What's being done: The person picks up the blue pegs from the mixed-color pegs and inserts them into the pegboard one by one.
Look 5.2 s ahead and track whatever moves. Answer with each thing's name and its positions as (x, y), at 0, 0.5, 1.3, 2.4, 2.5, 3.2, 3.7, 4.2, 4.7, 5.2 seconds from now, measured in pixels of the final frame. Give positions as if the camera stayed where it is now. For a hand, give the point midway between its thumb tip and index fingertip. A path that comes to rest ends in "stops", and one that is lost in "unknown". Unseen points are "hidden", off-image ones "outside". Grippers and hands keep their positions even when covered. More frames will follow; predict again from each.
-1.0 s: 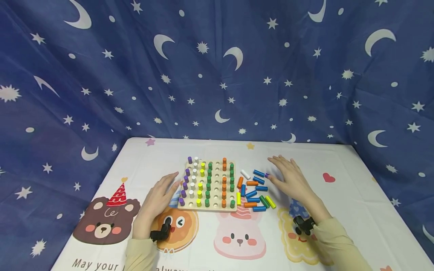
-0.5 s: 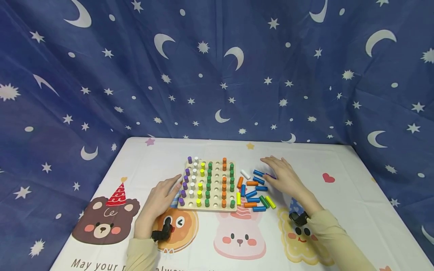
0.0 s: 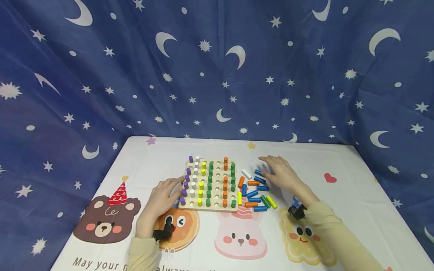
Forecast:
blue peg: (258, 172) (258, 172) (258, 171) (254, 165) (254, 165) (248, 160) (240, 156) (232, 155) (226, 155) (221, 155)
right hand: (260, 165) (259, 167) (255, 171) (252, 166) (252, 165) (246, 161) (239, 158) (231, 156) (225, 155) (220, 155)

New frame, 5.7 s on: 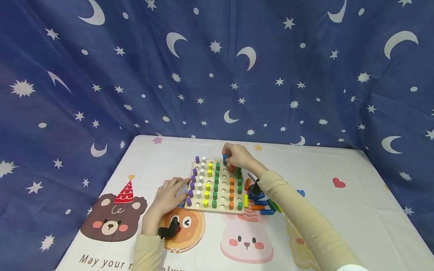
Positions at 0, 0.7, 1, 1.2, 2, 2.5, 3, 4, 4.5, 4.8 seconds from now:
right hand: (224, 158) (224, 159) (224, 160) (224, 160) (232, 157) (241, 159) (249, 165) (261, 179) (263, 182) (263, 182)

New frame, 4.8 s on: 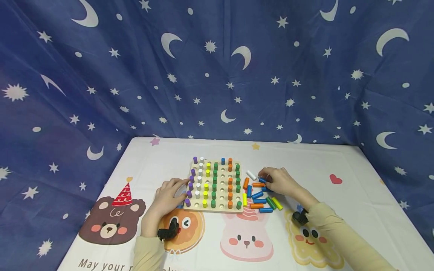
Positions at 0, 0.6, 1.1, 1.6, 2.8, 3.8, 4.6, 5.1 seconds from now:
blue peg: (263, 180) (263, 179) (261, 177) (259, 174) (242, 167) (231, 162) (226, 162) (225, 163)
right hand: (261, 180) (260, 180) (260, 177) (258, 175) (241, 168) (230, 163) (224, 163) (223, 163)

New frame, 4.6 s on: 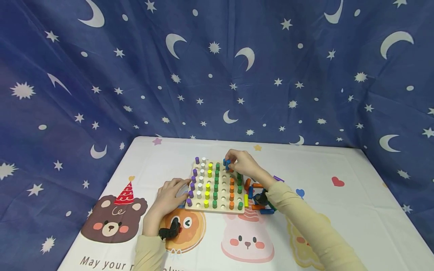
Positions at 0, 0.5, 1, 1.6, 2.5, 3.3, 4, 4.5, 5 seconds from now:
right hand: (226, 163) (225, 164) (224, 165) (224, 166) (229, 164) (244, 168) (258, 178) (263, 184) (265, 188)

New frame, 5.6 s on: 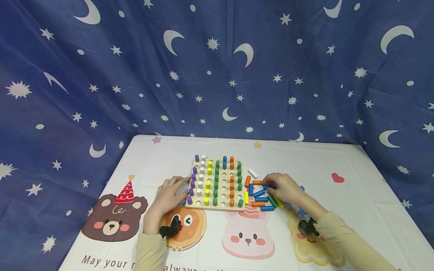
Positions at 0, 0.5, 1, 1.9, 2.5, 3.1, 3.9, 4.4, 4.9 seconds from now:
blue peg: (267, 187) (266, 187) (265, 186) (258, 181) (248, 177) (237, 173) (230, 170) (226, 169) (225, 169)
right hand: (264, 187) (264, 188) (263, 186) (257, 181) (246, 178) (234, 173) (228, 169) (225, 168) (224, 169)

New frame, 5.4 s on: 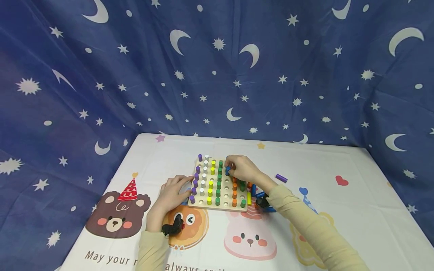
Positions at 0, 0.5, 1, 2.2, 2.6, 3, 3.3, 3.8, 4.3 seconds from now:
right hand: (227, 170) (227, 170) (233, 169) (251, 181) (257, 188) (259, 192) (259, 193) (259, 194) (258, 190)

